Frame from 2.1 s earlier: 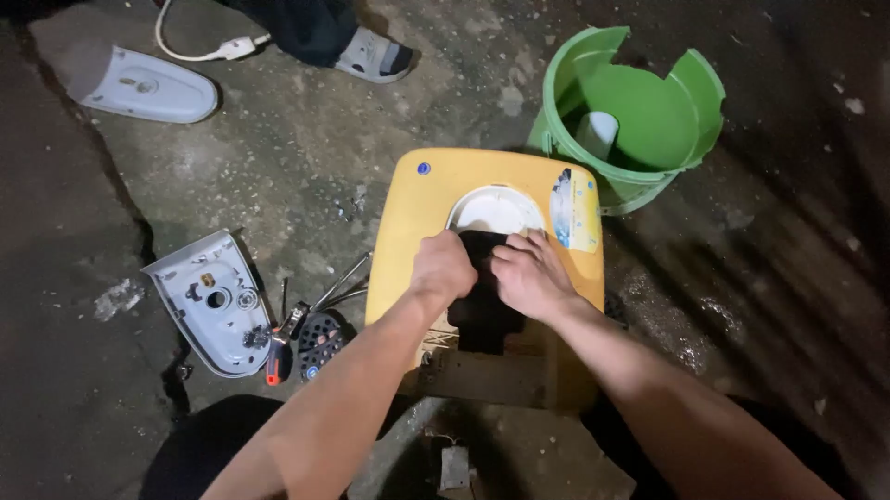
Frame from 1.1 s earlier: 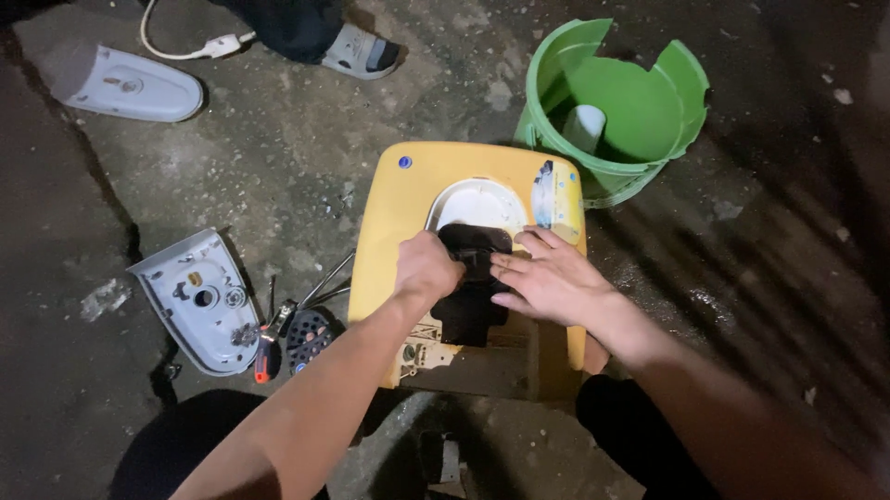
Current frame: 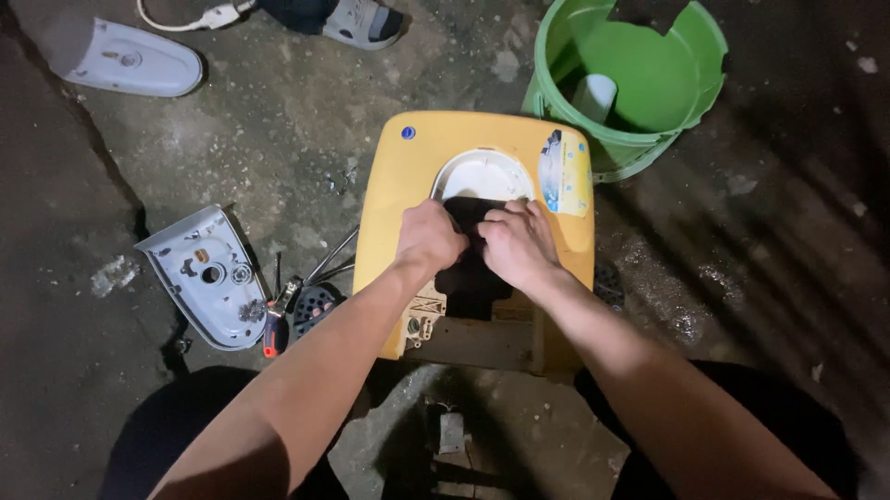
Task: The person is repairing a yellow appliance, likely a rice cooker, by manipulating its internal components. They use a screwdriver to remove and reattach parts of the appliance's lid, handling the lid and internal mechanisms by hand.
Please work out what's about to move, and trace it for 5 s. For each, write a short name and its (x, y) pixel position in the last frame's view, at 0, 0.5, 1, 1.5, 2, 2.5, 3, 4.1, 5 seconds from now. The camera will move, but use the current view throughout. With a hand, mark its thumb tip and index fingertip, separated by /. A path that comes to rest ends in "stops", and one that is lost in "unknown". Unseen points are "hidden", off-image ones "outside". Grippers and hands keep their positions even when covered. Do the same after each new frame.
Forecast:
dark red-brown component with wires: (451, 432) (451, 432) (451, 432) (451, 432) (451, 432) hidden hidden (398, 262) (461, 284)
left hand: (455, 234)/(447, 238) (438, 243)/(371, 203) (433, 252)/(363, 235) (433, 251)/(365, 236) (454, 436)/(459, 405) (468, 406)/(471, 392) (500, 470)/(491, 412) (384, 296)/(380, 286) (454, 315)/(449, 309)
right hand: (485, 242)/(486, 240) (477, 236)/(482, 233) (478, 230)/(484, 226) (478, 225)/(482, 221) (469, 228)/(470, 229) (473, 229)/(474, 230) (475, 233)/(474, 234) (469, 224)/(464, 225) (465, 227)/(466, 224)

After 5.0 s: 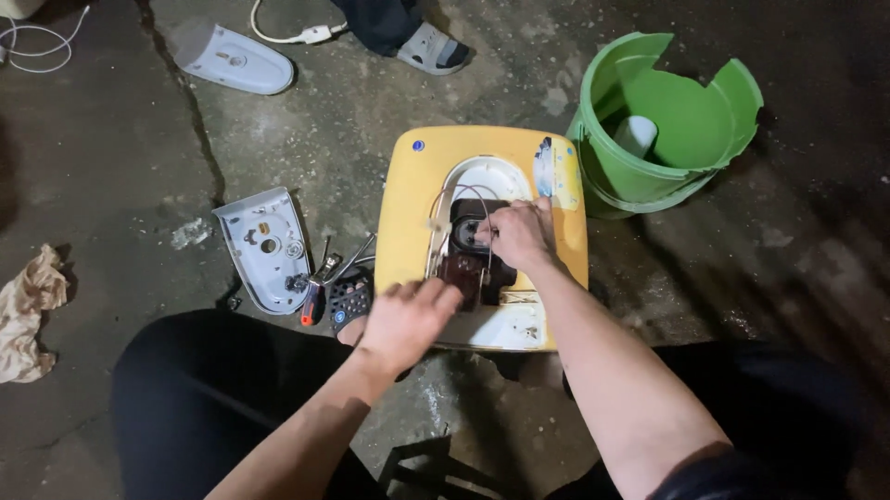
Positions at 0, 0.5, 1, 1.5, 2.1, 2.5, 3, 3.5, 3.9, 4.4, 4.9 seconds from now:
dark red-brown component with wires: (460, 278) (460, 280) (465, 284) (461, 324) (480, 325) (476, 350) (482, 317) (435, 261) (482, 298) (482, 288) (475, 295)
left hand: (449, 304)/(445, 296) (459, 366)/(464, 341) (452, 318)/(456, 246) (427, 328)/(471, 305) (434, 343)/(476, 312) (464, 319)/(474, 314) (466, 293)/(478, 278) (456, 302)/(413, 251) (475, 337)/(477, 263) (473, 289)/(489, 260) (448, 248)/(454, 236)

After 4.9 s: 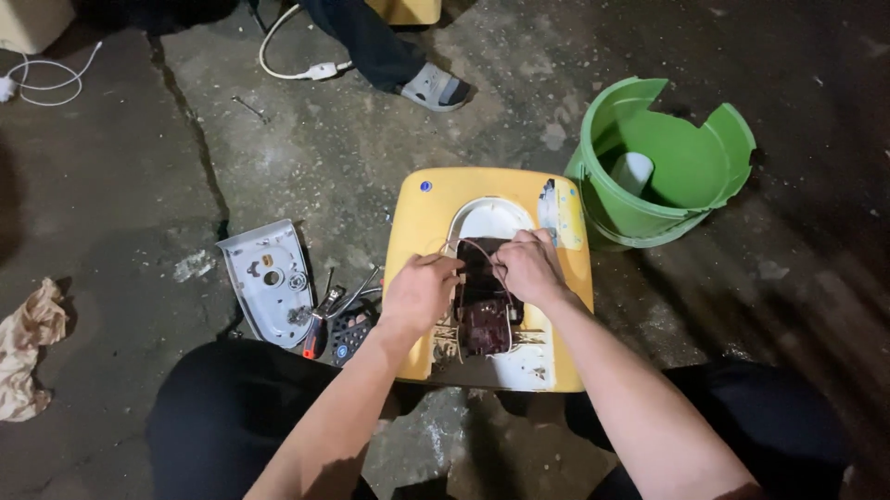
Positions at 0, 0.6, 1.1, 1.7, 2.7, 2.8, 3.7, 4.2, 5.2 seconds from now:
left hand: (457, 280)/(463, 268) (464, 283)/(468, 271) (471, 277)/(466, 281) (469, 276)/(462, 281) (470, 277)/(461, 281) (473, 278)/(461, 282) (467, 278)/(463, 283) (475, 275)/(464, 277) (476, 282)/(465, 284)
right hand: (489, 264)/(502, 272) (492, 266)/(502, 279) (493, 273)/(499, 274) (495, 268)/(497, 275) (503, 279)/(502, 280) (500, 277)/(502, 282) stops

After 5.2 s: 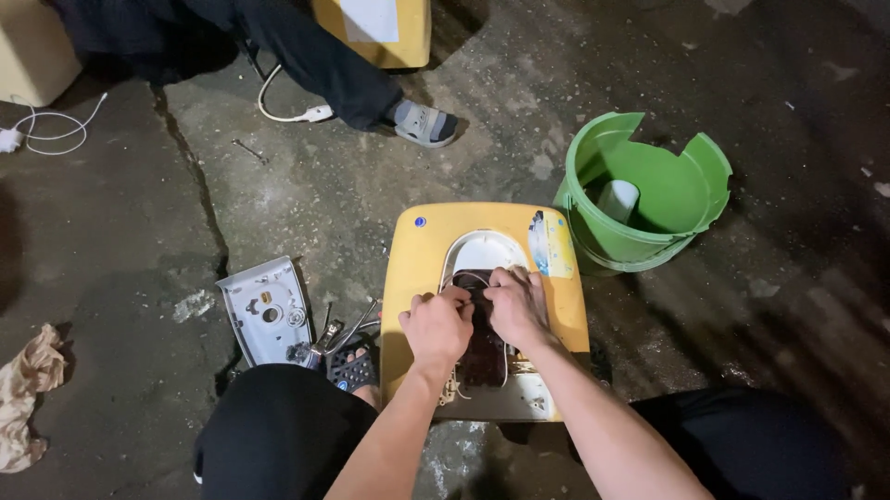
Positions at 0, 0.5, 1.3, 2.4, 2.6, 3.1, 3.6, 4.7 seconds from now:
left hand: (473, 309)/(462, 311) (467, 309)/(456, 308) (466, 299)/(460, 298) (464, 299)/(461, 309) (467, 304)/(462, 314) (466, 302)/(466, 316) (463, 307)/(464, 319) (401, 262)/(399, 263)

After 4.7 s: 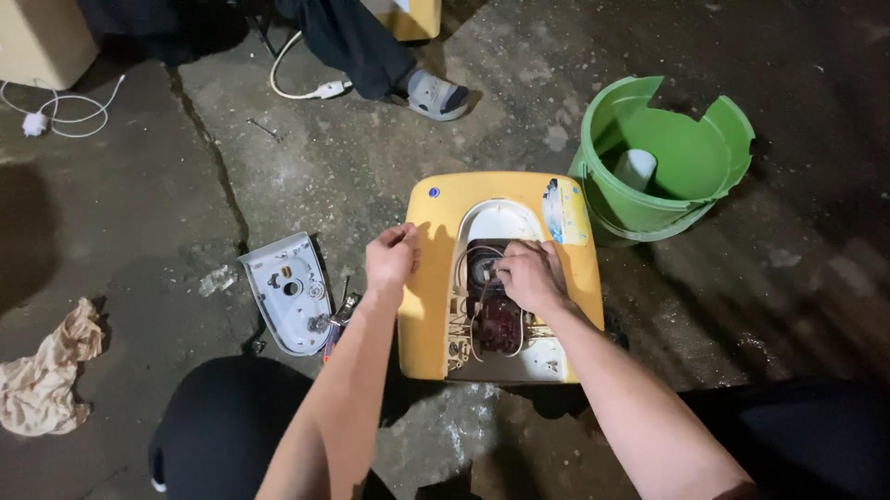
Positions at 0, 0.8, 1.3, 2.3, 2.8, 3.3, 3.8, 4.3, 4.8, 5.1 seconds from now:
left hand: (414, 232)/(412, 234) (462, 255)/(469, 241) (481, 272)/(462, 258) (474, 256)/(473, 237) (476, 264)/(474, 236) (484, 264)/(482, 239) (487, 252)/(479, 227) (485, 262)/(481, 229) (482, 259)/(472, 234) (483, 264)/(471, 270)

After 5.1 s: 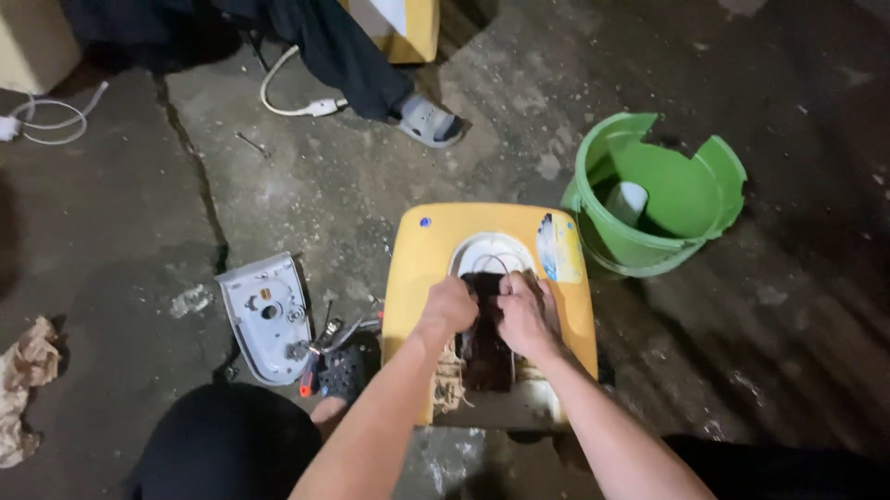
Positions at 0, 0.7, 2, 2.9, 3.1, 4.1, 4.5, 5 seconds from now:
left hand: (475, 298)/(462, 302) (473, 296)/(467, 304) (475, 291)/(463, 297) (470, 298)/(469, 304) (471, 297)/(469, 303) (473, 299)/(467, 301) (476, 295)/(475, 300) (430, 279)/(434, 271)

